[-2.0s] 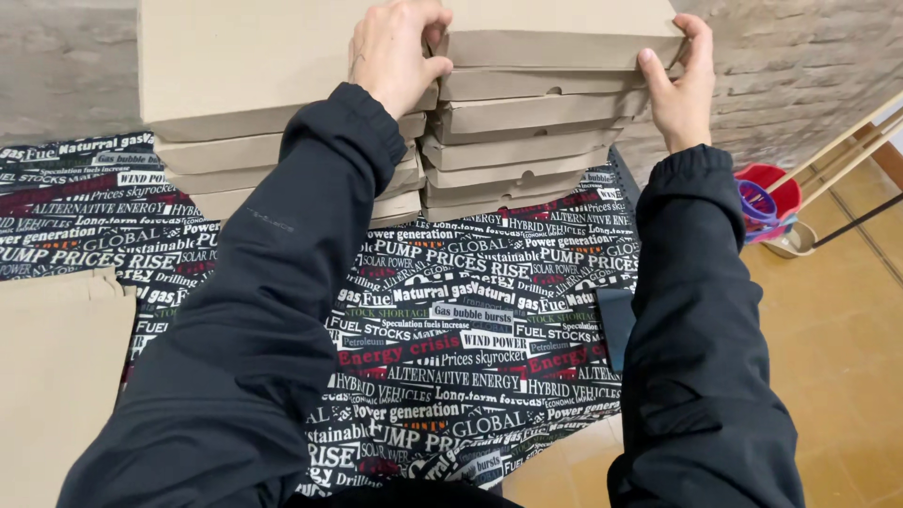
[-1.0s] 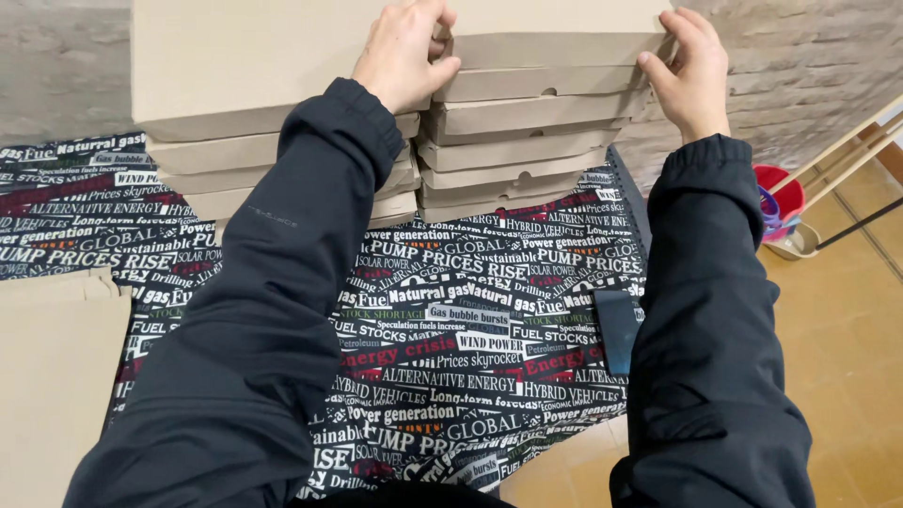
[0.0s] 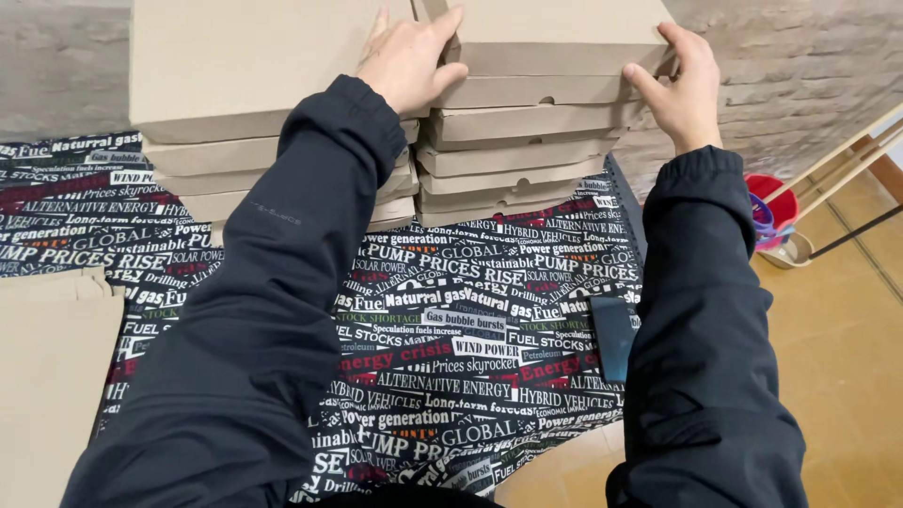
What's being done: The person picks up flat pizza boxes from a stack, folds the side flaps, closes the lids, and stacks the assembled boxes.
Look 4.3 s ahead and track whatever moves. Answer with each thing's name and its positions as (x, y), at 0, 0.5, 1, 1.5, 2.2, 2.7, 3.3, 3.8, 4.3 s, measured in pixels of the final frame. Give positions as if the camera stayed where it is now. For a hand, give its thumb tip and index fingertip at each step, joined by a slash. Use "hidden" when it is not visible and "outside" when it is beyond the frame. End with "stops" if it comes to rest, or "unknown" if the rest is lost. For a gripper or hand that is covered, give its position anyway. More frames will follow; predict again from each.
cardboard pizza box base: (48, 388) (48, 388) (48, 388) outside (176, 400) (307, 384) (383, 354) (379, 352) (354, 338)
right hand: (632, 67)/(663, 25) (654, 128)/(689, 82) (605, 338)/(638, 328) (609, 329)/(646, 328) (388, 446)/(395, 400) (421, 437)/(420, 407) (481, 451)/(482, 369) (473, 443)/(485, 365) (460, 448)/(458, 412)

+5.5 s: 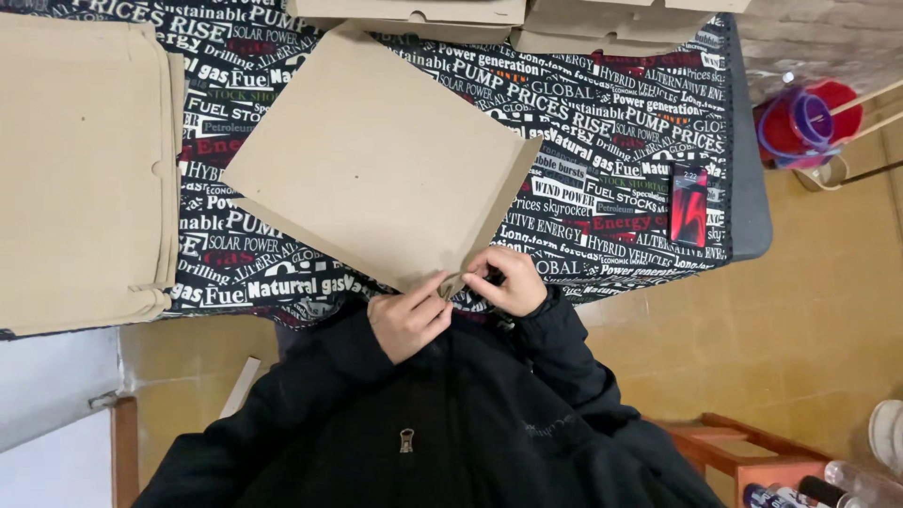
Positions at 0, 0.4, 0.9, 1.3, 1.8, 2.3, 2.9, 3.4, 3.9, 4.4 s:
cardboard pizza box base: (378, 158) (389, 152) (434, 144) (429, 137) (425, 126) (416, 132) stops
cardboard pizza box lid: (82, 172) (82, 172) (82, 172) (82, 172) (82, 172) (82, 172) (60, 201) (97, 193) (104, 201) (114, 185)
left hand: (454, 299)/(439, 307) (471, 300)/(462, 275) (347, 240)/(345, 216) (347, 233)/(319, 190) (340, 224)/(326, 187) (192, 245)/(156, 221) (139, 273)/(139, 283) (158, 387)/(111, 350) (120, 370)/(110, 383) (141, 344)/(126, 361)
right hand: (461, 275)/(467, 270) (480, 264)/(482, 261) (539, 221)/(549, 186) (540, 206)/(541, 176) (528, 195)/(537, 162) (474, 241)/(483, 212) (261, 282)/(231, 259) (163, 281)/(169, 271) (162, 287)/(172, 277) (162, 315)/(162, 300)

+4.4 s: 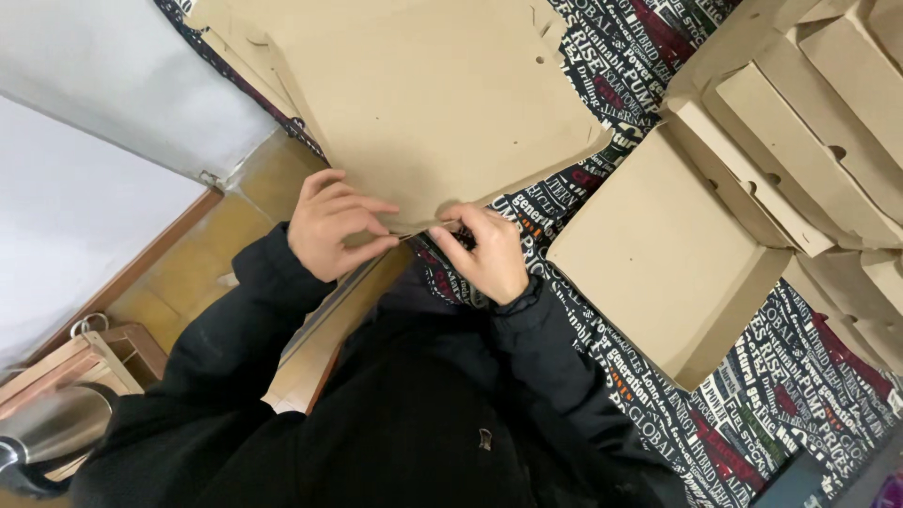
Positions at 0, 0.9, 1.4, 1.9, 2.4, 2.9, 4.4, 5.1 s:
cardboard pizza box lid: (430, 92) (480, 105) (486, 86) (481, 84) (544, 156) (536, 229) (480, 268) (476, 278)
left hand: (401, 234)/(381, 234) (438, 273)/(435, 273) (461, 285)/(455, 292) (446, 283)/(449, 292) (439, 330)/(458, 312) (468, 45)/(516, 10) (498, 141)/(523, 103) (526, 155)/(553, 128)
right hand: (430, 228)/(439, 218) (694, 253)/(700, 232) (680, 300)/(693, 280) (706, 303)/(707, 262) (680, 341)/(696, 308) (661, 374)/(669, 335) (702, 373)/(686, 317) (753, 285)/(734, 269)

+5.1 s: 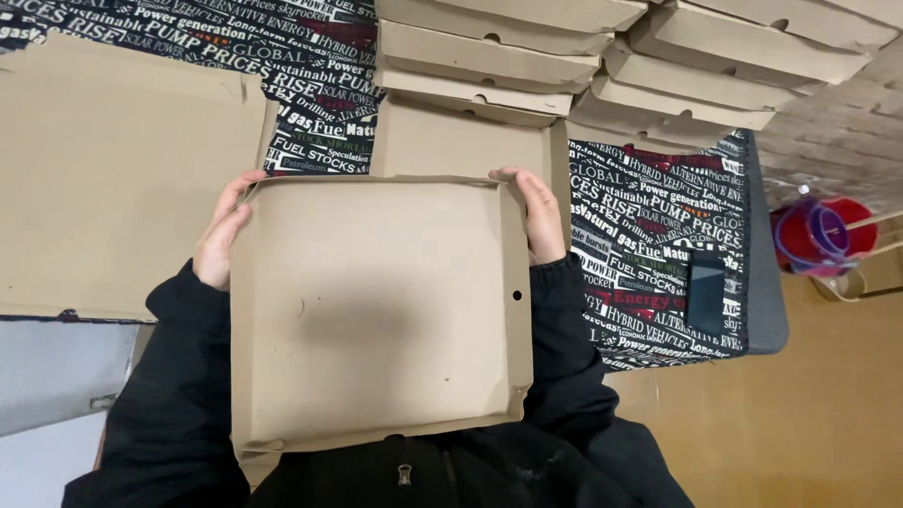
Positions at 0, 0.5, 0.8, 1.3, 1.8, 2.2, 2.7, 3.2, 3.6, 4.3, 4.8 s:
cardboard pizza box base: (473, 144) (473, 144) (473, 144) (459, 190) (464, 198) (474, 202) (467, 218) (446, 227) (477, 321) hidden hidden
cardboard pizza box lid: (381, 310) (385, 300) (431, 271) (714, 216) (734, 231) (700, 218) (690, 214) (540, 189) (492, 221) (498, 219) (500, 225)
left hand: (252, 208)/(268, 170) (250, 192)/(263, 156) (271, 181)/(304, 157) (388, 269)/(391, 258) (379, 271)/(380, 258) (395, 275)/(397, 273) (362, 274)/(363, 278) (405, 303)/(402, 300) (394, 305)/(391, 273) (393, 313)/(373, 251) (419, 270)/(389, 242)
right hand: (523, 172)/(505, 169) (520, 209)/(516, 184) (551, 273)/(542, 253) (782, 347)/(759, 328) (755, 325)/(777, 313) (704, 300)/(748, 292) (673, 307)/(737, 301) (526, 301)/(559, 268) (456, 325)/(457, 281) (450, 325)/(459, 288) (571, 329)/(574, 324)

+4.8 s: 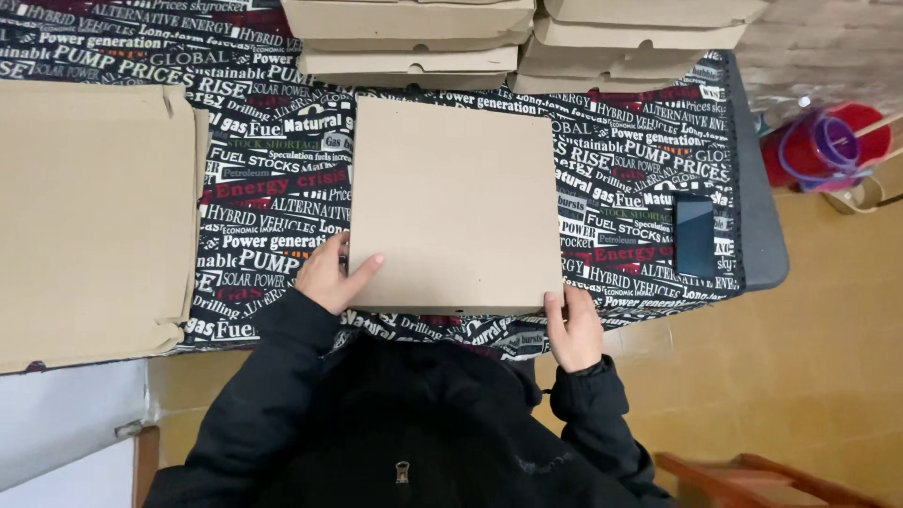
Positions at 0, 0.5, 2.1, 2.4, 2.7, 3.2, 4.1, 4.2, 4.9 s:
cardboard pizza box lid: (454, 202) (470, 214) hidden outside outside outside hidden hidden hidden
cardboard pizza box base: (92, 223) (92, 223) (92, 223) (92, 223) (92, 223) (7, 224) (303, 254) (339, 261) (375, 244)
right hand: (551, 297)/(555, 291) (563, 308)/(569, 281) (478, 149)/(475, 124) (429, 244)/(427, 219) (445, 243)/(439, 222) (447, 236)/(440, 218) (480, 226)/(465, 198) (501, 223)/(472, 197) (519, 254)/(509, 234)

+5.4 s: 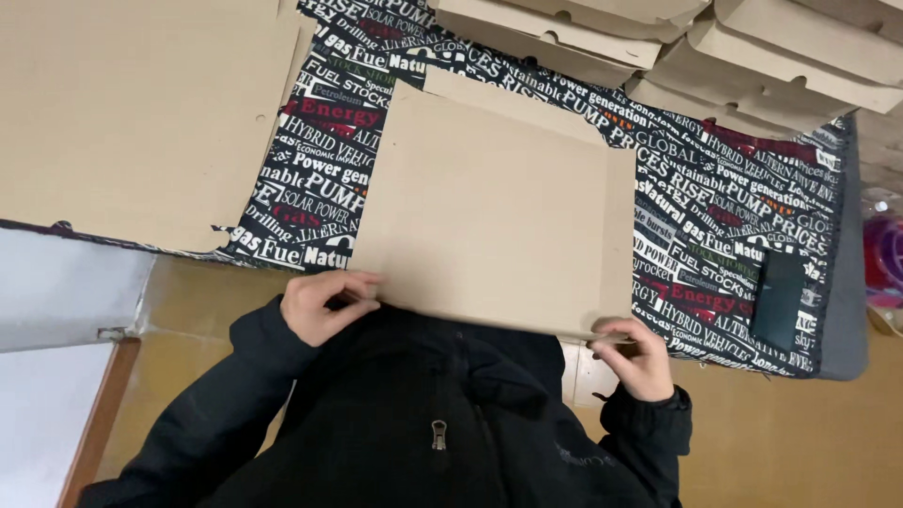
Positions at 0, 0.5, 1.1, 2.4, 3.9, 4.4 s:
cardboard pizza box base: (494, 205) (503, 197) (492, 192) (574, 188) (522, 199) (522, 199)
cardboard pizza box lid: (134, 113) (134, 113) (134, 113) (134, 113) (166, 135) (253, 150)
left hand: (379, 302)/(371, 297) (384, 291)/(381, 289) (353, 212)/(354, 206) (468, 272)/(465, 272) (272, 268)/(279, 273) (248, 287)/(236, 287)
right hand: (592, 348)/(597, 330) (596, 336)/(596, 336) (556, 352)/(558, 318) (515, 287)/(517, 284) (343, 262)/(330, 205) (321, 240)/(335, 224)

